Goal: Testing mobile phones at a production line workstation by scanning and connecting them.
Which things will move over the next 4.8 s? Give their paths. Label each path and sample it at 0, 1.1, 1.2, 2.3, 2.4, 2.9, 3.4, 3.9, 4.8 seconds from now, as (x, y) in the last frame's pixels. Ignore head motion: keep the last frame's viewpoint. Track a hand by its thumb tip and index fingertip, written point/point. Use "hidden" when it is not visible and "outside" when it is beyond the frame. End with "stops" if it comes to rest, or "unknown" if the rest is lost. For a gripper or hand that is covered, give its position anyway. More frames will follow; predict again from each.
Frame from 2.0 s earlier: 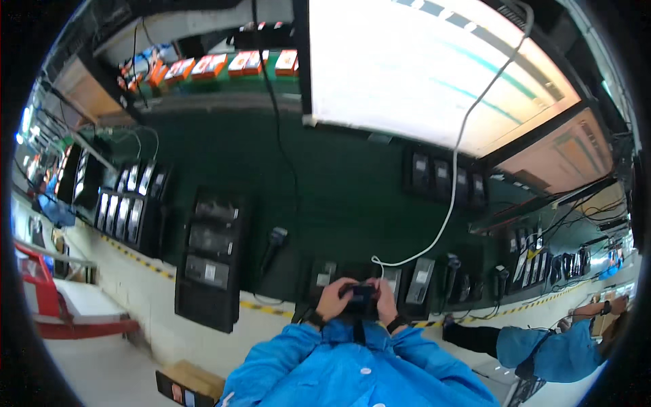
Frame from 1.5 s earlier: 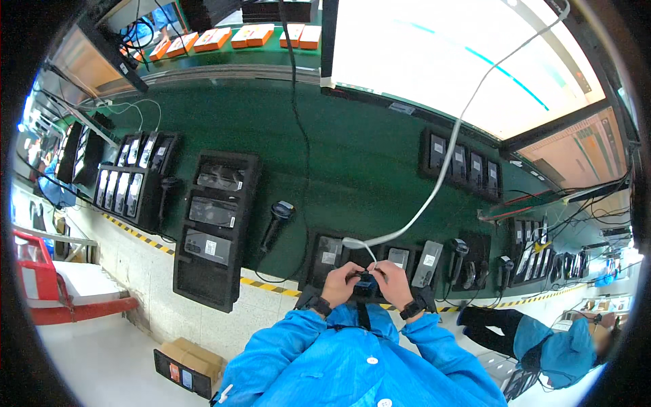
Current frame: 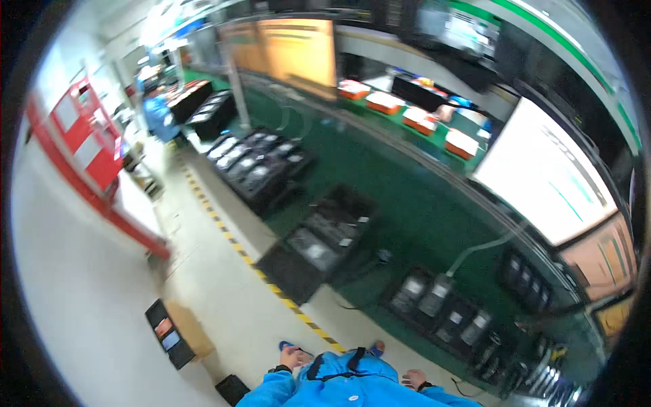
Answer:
dark phone with white label: hidden (278, 150) (278, 150) (278, 150) (278, 150) (274, 135) (256, 119) (251, 85) (251, 85)
black foam phone tray: (277, 151) (277, 151) (277, 151) (277, 151) (277, 151) (277, 151) (277, 151) (273, 161) (317, 160)
white USB cable: (276, 98) (276, 98) (276, 98) (276, 98) (276, 98) (276, 98) (276, 98) (293, 124) (274, 113)
white USB cable: (301, 108) (301, 108) (301, 108) (301, 108) (301, 108) (301, 108) (301, 108) (315, 140) (373, 165)
left hand: (298, 353)/(296, 348) (190, 290)/(192, 290) (188, 266)/(190, 266) (220, 153)/(223, 148) (237, 141)/(239, 137) (284, 147)/(283, 145) (283, 146)/(282, 145) (280, 142)/(280, 143) (211, 145)/(213, 151)
right hand: (402, 370)/(400, 370) (272, 214)/(276, 219) (275, 204)/(275, 214) (290, 182)/(297, 187) (295, 162)/(303, 165) (307, 151)/(311, 155) (303, 156)/(306, 160) (321, 173)/(325, 182) (355, 178)/(362, 183)

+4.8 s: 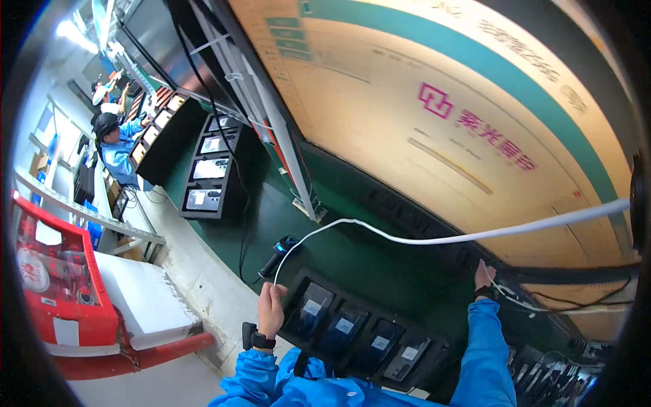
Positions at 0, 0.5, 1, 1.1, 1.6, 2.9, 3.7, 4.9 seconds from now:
dark phone with white label: (407, 358) (407, 358) (407, 358) (407, 358) (407, 358) (413, 368) (421, 356) (421, 356)
black foam phone tray: (422, 229) (484, 255) stops
white USB cable: (427, 241) (450, 236) (455, 262) (448, 247) (395, 207) (386, 257) (440, 211) (430, 195)
white USB cable: (534, 308) (522, 358) (522, 331) (520, 331) (546, 300) (506, 309) (477, 313) (477, 313)
black and blue barcode scanner: (280, 253) (280, 253) (280, 253) (280, 253) (280, 253) (280, 253) (287, 250) (290, 309)
black barcode scanner: hidden (444, 363) (412, 380) (415, 381) (433, 362) hidden (428, 386) (428, 386)
left hand: (275, 286)/(282, 293) (319, 326)/(322, 330) (378, 344)/(381, 350) (384, 340)/(386, 345) (407, 348)/(398, 344) (406, 364)/(404, 354) (289, 259)/(282, 246) (286, 321)/(284, 317)
right hand: (478, 267)/(483, 270) (454, 352)/(449, 349) (434, 367)/(422, 367) (434, 365)/(422, 367) (444, 344)/(440, 344) (425, 360)/(425, 356) (370, 328)/(354, 338) (343, 305)/(330, 301)

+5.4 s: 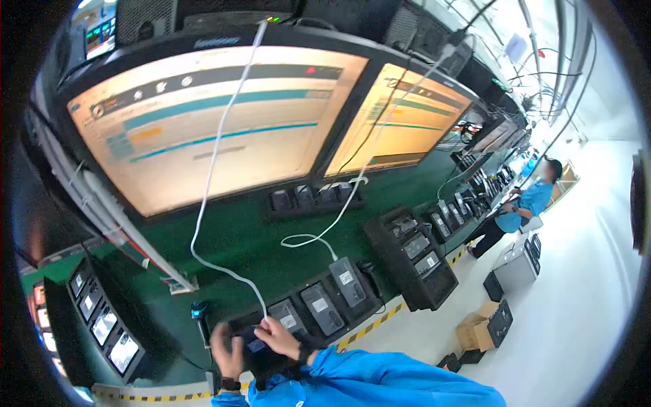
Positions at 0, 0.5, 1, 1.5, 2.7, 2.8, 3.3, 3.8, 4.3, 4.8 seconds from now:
dark phone with white label: (254, 345) (269, 347) (267, 346) (267, 353) (257, 324) stops
dark phone with white label: hidden hidden hidden hidden (142, 344) (143, 342) (167, 401) outside outside outside
black foam phone tray: (103, 317) (103, 317) (103, 317) (103, 317) (97, 320) (98, 318) (117, 362) (145, 383) (123, 396) outside
white USB cable: (206, 193) (198, 194) (185, 201) (187, 197) (215, 226) stops
left hand: (238, 341)/(226, 329) (275, 348)/(268, 340) (261, 354)/(249, 347) (265, 361)/(254, 354) (142, 370)/(143, 370) (143, 368)/(144, 367) outside outside outside outside
right hand: (257, 330)/(260, 329) (268, 334)/(265, 331) (259, 325)/(257, 324) (261, 334)/(258, 332) (154, 336)/(161, 326) (152, 333)/(158, 324) (182, 404)/(183, 388) (120, 319)/(121, 310) (120, 332)/(120, 315) (264, 386)/(261, 359)

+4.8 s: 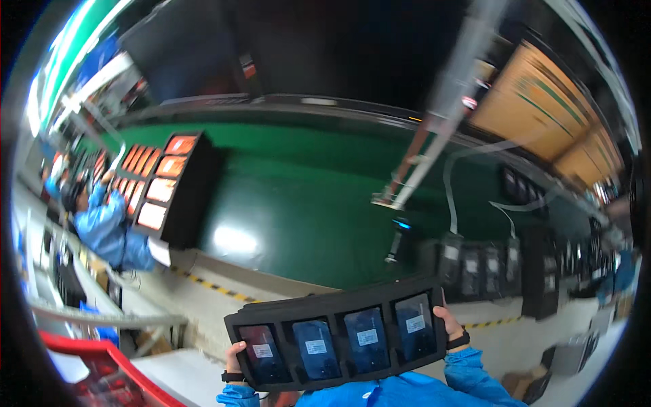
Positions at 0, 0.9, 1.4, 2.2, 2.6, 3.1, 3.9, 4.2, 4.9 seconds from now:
dark phone with white label: (264, 354) (492, 356) (539, 339) (557, 304) (552, 294) (554, 281) (554, 281) hidden hidden
black foam phone tray: hidden (565, 261) (565, 261) (565, 261) (565, 261) (565, 261) (570, 244) (570, 266) (574, 263)
black foam phone tray: (341, 339) (512, 391) (552, 365) (577, 298) (571, 286) (576, 270) (576, 281) stops
left hand: (243, 344)/(253, 333) (522, 347)/(519, 342) (564, 329)/(558, 326) (553, 297)/(549, 297) (552, 284)/(544, 283) (550, 265)/(542, 265) (559, 248)/(551, 246) (558, 275)/(553, 271) (557, 272)/(552, 268)
right hand: (435, 311)/(429, 290) outside outside (580, 299)/(575, 300) (573, 283)/(568, 285) (577, 259)/(578, 254) (582, 245)/(577, 247) (581, 265)/(580, 264) (578, 250)/(577, 248)

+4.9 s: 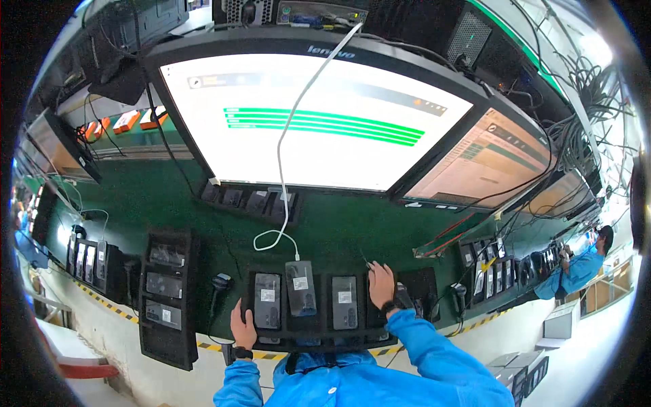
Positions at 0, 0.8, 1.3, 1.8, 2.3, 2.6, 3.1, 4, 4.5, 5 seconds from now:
dark phone with white label: (300, 288) (300, 288) (300, 288) (300, 288) (300, 288) (300, 288) (300, 288) (310, 299) (306, 305) (321, 306)
dark phone with white label: (345, 302) (345, 302) (345, 302) (341, 301) (356, 311) (353, 316) (349, 310) (349, 289) (349, 289) (393, 291)
dark phone with white label: (378, 290) (379, 295) (379, 295) (379, 295) (379, 295) (379, 295) (379, 295) (379, 295) (379, 295) (420, 295)
black foam phone tray: (322, 303) (321, 303) (321, 303) (321, 303) (321, 303) (321, 303) (321, 303) (321, 303) (321, 303) (371, 303)
white USB cable: (281, 153) (281, 153) (281, 153) (281, 153) (281, 153) (281, 153) (281, 153) (296, 200) (363, 259) (335, 255)
black barcode scanner: (404, 297) (401, 298) (374, 312) (395, 293) (408, 288) (408, 288) (408, 288) (408, 288) (408, 288) hidden
thin black USB cable: (364, 257) hidden hidden hidden (388, 259) (375, 256) (373, 240) hidden hidden hidden
left hand: (248, 311)/(240, 301) (241, 312)/(233, 305) (272, 311)/(267, 304) (345, 303)/(333, 286) (347, 310)/(345, 299) (349, 316)/(348, 306) (341, 311)/(335, 298) (306, 304)/(298, 294) (250, 301)/(238, 292) (293, 316)/(286, 306)
right hand: (371, 273)/(370, 268) (399, 312)/(401, 299) (380, 326)/(379, 309) (391, 296)/(398, 293) (374, 291)/(370, 288) (364, 306)/(361, 300) (361, 289)/(359, 286) (310, 257)/(309, 261) (346, 321)/(335, 330) (345, 314)/(336, 324)

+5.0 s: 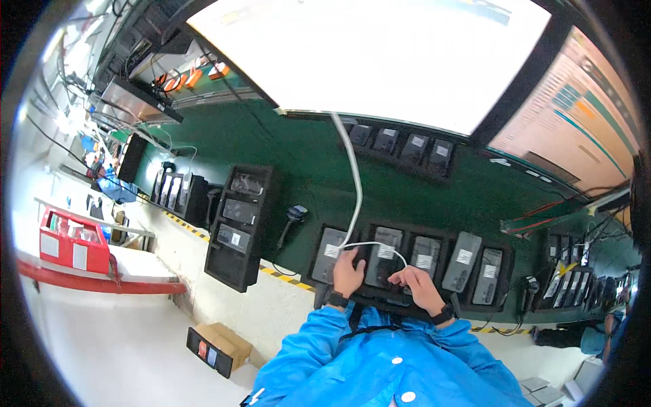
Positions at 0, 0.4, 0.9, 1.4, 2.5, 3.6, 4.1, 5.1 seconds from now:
dark phone with white label: (330, 255) (330, 255) (330, 255) (330, 255) (330, 255) (332, 266) (343, 246) hidden
white USB cable: (358, 188) (337, 135) (360, 131) (372, 105) (371, 120) (251, 137) (333, 114) (231, 216)
black barcode scanner: (292, 222) (299, 220) (305, 261) (319, 270) (312, 261) (304, 224) (304, 224) hidden
left hand: (359, 261)/(354, 248) (304, 229)/(291, 220) (307, 270)/(304, 262) (325, 277)/(320, 273) (314, 272)/(312, 267) (329, 266)/(331, 256) (309, 276)/(303, 265) (231, 310)/(233, 308)
right hand: (406, 271)/(394, 280) (369, 255)/(361, 258) (353, 242)/(349, 244) (356, 244)/(348, 243) (356, 240)/(359, 247) (338, 259)/(338, 256) (354, 224)/(358, 213) (201, 316)/(198, 308)

